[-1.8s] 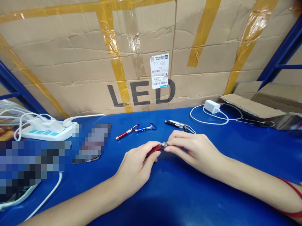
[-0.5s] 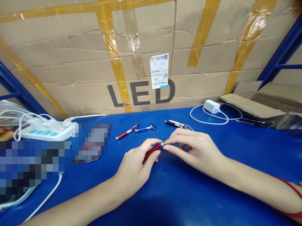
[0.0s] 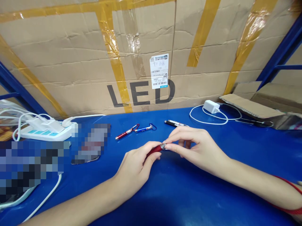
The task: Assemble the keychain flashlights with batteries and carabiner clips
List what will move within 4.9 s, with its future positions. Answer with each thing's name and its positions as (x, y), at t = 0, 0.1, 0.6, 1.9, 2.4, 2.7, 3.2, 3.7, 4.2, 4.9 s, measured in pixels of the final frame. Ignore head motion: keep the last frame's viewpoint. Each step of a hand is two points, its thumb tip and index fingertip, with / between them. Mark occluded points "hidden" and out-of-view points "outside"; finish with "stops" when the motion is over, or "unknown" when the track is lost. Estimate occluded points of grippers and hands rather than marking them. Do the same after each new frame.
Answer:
red keychain flashlight: (155, 150) (156, 150) (159, 152) (161, 162) (159, 159) (158, 156) (153, 152) (159, 159) (159, 160) (157, 157)
left hand: (157, 151)/(164, 146) (158, 152)/(167, 150) (159, 155)/(169, 152) (163, 166)/(175, 165) (160, 160)/(171, 164) (158, 158)/(168, 160) (158, 153)/(164, 160) (161, 161)/(171, 164) (160, 161)/(168, 165) (160, 160)/(168, 159)
right hand: (165, 145)/(163, 146) (164, 148)/(165, 149) (163, 158)/(173, 157) (166, 169)/(179, 159) (162, 166)/(176, 158) (159, 161)/(173, 158) (169, 150)/(164, 152) (170, 155)/(170, 165) (166, 158)/(173, 165) (160, 161)/(173, 161)

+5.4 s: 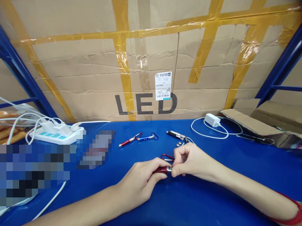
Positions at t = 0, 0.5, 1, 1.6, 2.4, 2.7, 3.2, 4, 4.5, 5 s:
red keychain flashlight: (161, 169) (159, 165) (160, 169) (162, 178) (157, 166) (158, 163) (150, 150) (149, 158) (152, 162) (159, 166)
red carabiner clip: (167, 158) (167, 158) (167, 158) (167, 158) (167, 158) (167, 158) (167, 160) (162, 167) (164, 161) (165, 152)
left hand: (163, 172)/(173, 171) (161, 165)/(168, 171) (163, 171)/(172, 177) (164, 179)/(166, 185) (161, 168)/(168, 159) (162, 165)/(171, 158) (153, 150)/(154, 163) (159, 157)/(153, 166) (162, 162)/(155, 172) (164, 169)/(160, 176)
right hand: (167, 180)/(178, 169) (164, 167)/(168, 160) (174, 162)/(172, 171) (172, 177)/(181, 182) (161, 170)/(170, 169) (163, 159)/(172, 167) (172, 163)/(170, 167) (164, 169)/(159, 166) (167, 164)/(163, 169) (170, 159)/(158, 149)

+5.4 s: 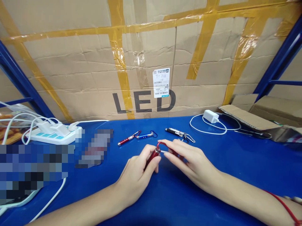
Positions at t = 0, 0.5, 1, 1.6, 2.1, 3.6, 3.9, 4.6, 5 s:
red keychain flashlight: (152, 156) (157, 163) (151, 161) (164, 164) (164, 157) (168, 166) (160, 164) (156, 154) (153, 155)
red carabiner clip: (163, 147) (169, 159) hidden hidden hidden (180, 160) (179, 161) (177, 156) (177, 156)
left hand: (158, 155)/(160, 159) (162, 164)/(159, 162) (161, 158)/(159, 156) (161, 158)/(161, 154) (155, 149)/(156, 149) (166, 168)/(158, 171) (160, 164)/(162, 165) (157, 156)/(159, 154) (158, 155)/(158, 156)
right hand: (167, 155)/(157, 143) (161, 166)/(152, 154) (162, 157)/(165, 168) (160, 167)/(159, 171) (161, 159)/(156, 161) (167, 176)/(159, 150) (172, 171)/(160, 144) (167, 159)/(165, 158) (168, 164)/(167, 162)

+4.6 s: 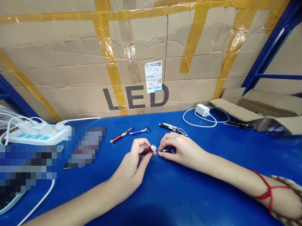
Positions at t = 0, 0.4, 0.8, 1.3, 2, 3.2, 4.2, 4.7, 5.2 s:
red keychain flashlight: (148, 150) (145, 151) (143, 151) (144, 153) (149, 156) (144, 152) (149, 154) (148, 156) (145, 154)
red carabiner clip: (167, 150) (167, 150) (167, 150) (167, 150) hidden (167, 157) (165, 146) (163, 148) (162, 150)
left hand: (149, 152)/(151, 149) (150, 151)/(150, 151) (148, 150)/(149, 144) (149, 152)/(148, 152) (156, 160)/(163, 152) (151, 151)/(156, 150) (153, 155)/(159, 153) (152, 155)/(159, 152) (150, 151)/(157, 151)
right hand: (160, 153)/(158, 152) (160, 159)/(160, 157) (159, 154)/(157, 149) (160, 152)/(162, 151) (158, 157)/(153, 158) (159, 150)/(158, 149) (156, 147)/(156, 141) (156, 150)/(155, 149) (156, 155)/(156, 153)

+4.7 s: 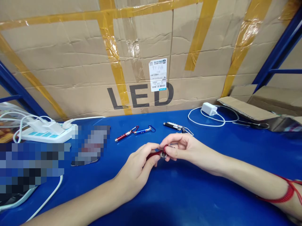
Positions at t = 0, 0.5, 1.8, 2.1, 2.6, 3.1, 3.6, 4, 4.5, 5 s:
red keychain flashlight: (153, 155) (151, 153) (150, 152) (150, 152) (149, 153) (151, 152) (153, 155) (154, 157) (158, 161) (153, 154)
red carabiner clip: (169, 148) (168, 150) (171, 149) (171, 154) (171, 149) (172, 151) (169, 154) (169, 157) (171, 164) (162, 159)
left hand: (158, 154)/(164, 152) (155, 151)/(163, 151) (157, 151)/(164, 151) (158, 150)/(163, 153) (157, 150)/(163, 150) (158, 149)/(163, 153) (159, 156)/(161, 158) (159, 158)/(163, 159) (161, 161)/(166, 164) (158, 154)/(163, 156)
right hand: (163, 149)/(161, 148) (162, 155)/(162, 152) (161, 153)/(161, 150) (162, 159)/(160, 155) (163, 156)/(158, 150) (164, 154)/(161, 154) (163, 150)/(165, 153) (162, 156)/(164, 153) (162, 167)/(167, 155) (158, 154)/(165, 149)

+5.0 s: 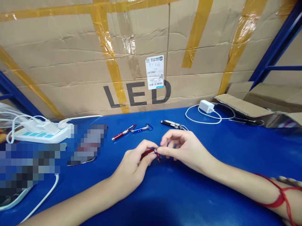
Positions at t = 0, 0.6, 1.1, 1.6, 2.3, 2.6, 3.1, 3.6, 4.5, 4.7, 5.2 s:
red keychain flashlight: (149, 153) (150, 158) (153, 162) (150, 155) (150, 158) (150, 156) (148, 152) (149, 151) (153, 159) (153, 158) (150, 155)
red carabiner clip: (158, 157) (161, 160) (161, 169) (160, 160) (160, 163) (161, 160) (158, 154) (161, 154) (159, 165) (161, 166) (158, 161)
left hand: (154, 152)/(159, 154) (157, 157)/(160, 161) (156, 162)/(159, 168) (155, 156)/(159, 157) (156, 159)/(154, 163) (156, 157)/(160, 156) (154, 151)/(160, 152) (154, 152)/(159, 152) (153, 158)/(159, 163) (153, 158)/(159, 163) (153, 155)/(161, 156)
right hand: (154, 153)/(161, 148) (164, 153)/(162, 160) (161, 161)/(167, 166) (158, 160)/(166, 156) (159, 156)/(161, 162) (159, 155)/(158, 155) (160, 153)/(160, 150) (159, 148)/(162, 155) (158, 158)/(167, 163) (154, 164)/(166, 161) (154, 158)/(164, 158)

